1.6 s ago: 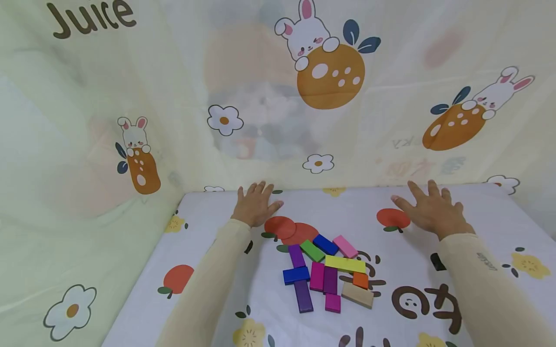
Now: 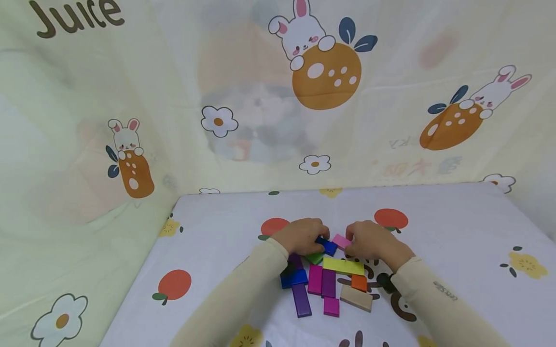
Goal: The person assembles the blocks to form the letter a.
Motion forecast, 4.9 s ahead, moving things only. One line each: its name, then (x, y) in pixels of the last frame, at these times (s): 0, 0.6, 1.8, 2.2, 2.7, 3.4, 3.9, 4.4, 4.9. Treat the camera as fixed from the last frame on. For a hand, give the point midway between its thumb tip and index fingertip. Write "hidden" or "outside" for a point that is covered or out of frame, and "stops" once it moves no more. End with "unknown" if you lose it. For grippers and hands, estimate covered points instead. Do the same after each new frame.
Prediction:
blue rectangular block: (325, 246) (316, 232) (314, 215) (315, 213) stops
light pink block: (343, 243) (346, 230) (336, 215) stops
left hand: (334, 244) (323, 230) (317, 212) stops
right hand: (353, 247) (356, 231) (348, 213) stops

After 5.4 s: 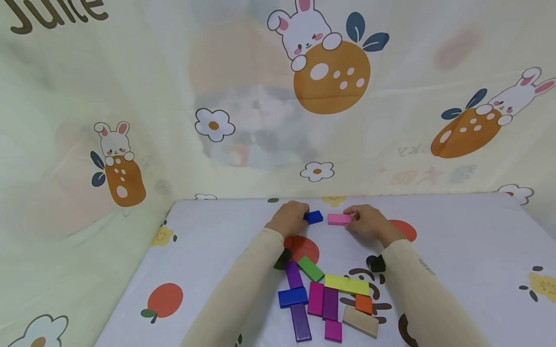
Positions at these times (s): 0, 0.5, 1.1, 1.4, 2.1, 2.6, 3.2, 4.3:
long yellow block: (347, 284) (347, 284) (347, 284) (344, 282) (346, 275) (357, 246) (361, 230) (360, 228)
left hand: (316, 218) (319, 219) (317, 218) (310, 222) (308, 248) (308, 252) stops
right hand: (351, 219) (350, 218) (351, 240) (349, 279) (353, 278) (363, 248) (369, 235) (368, 231)

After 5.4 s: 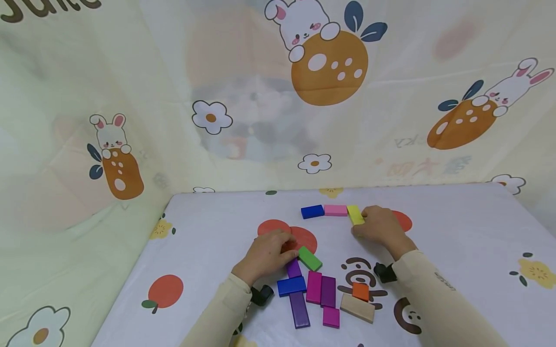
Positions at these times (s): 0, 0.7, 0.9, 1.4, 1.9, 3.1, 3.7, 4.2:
left hand: (305, 246) (306, 247) (306, 246) (306, 246) (306, 246) (306, 247) (306, 243) (313, 211)
right hand: (366, 224) (365, 225) (364, 225) (365, 224) (364, 225) (362, 225) (362, 224) (356, 211)

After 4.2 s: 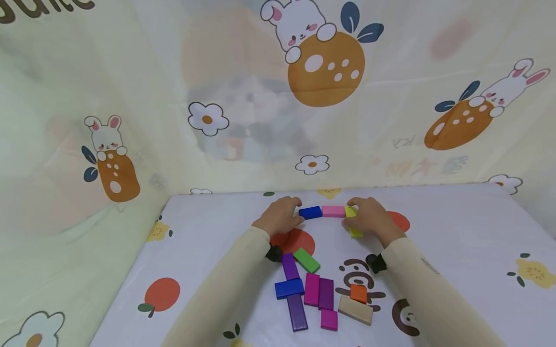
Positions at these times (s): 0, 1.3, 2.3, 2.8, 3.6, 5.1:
green block: (307, 260) (307, 260) (308, 260) (311, 259) (325, 241) (339, 237)
left hand: (311, 212) (316, 211) (318, 259) (318, 257) (331, 242) (344, 239)
right hand: (353, 212) (347, 208) (372, 239) (374, 243) (374, 245) (374, 247)

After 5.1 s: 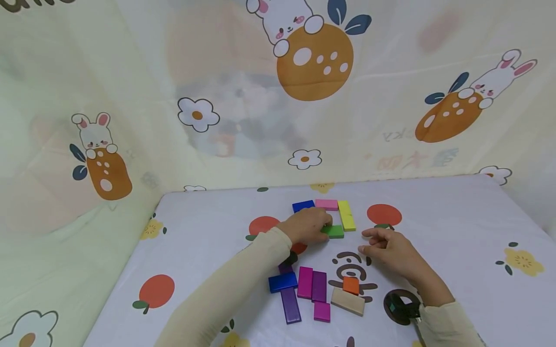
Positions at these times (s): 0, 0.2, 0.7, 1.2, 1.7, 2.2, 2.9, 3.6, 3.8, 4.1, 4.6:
violet block: (286, 268) (286, 268) (286, 268) (286, 268) (286, 268) (284, 263) (288, 247) (297, 235) (300, 235) (305, 232) (308, 233)
left hand: (337, 233) (337, 233) (337, 233) (337, 234) (332, 229) (294, 247) (294, 248) (306, 237) (309, 235) (314, 233) (317, 234)

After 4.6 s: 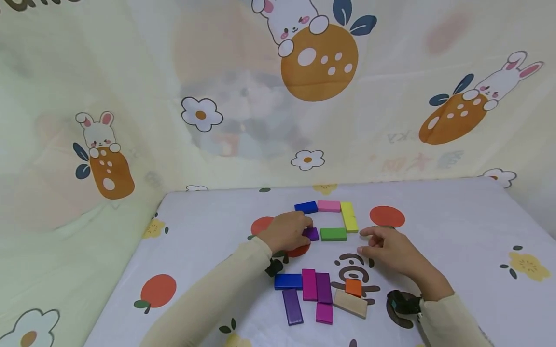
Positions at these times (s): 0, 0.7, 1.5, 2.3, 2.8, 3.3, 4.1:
right hand: (365, 241) (347, 233) stops

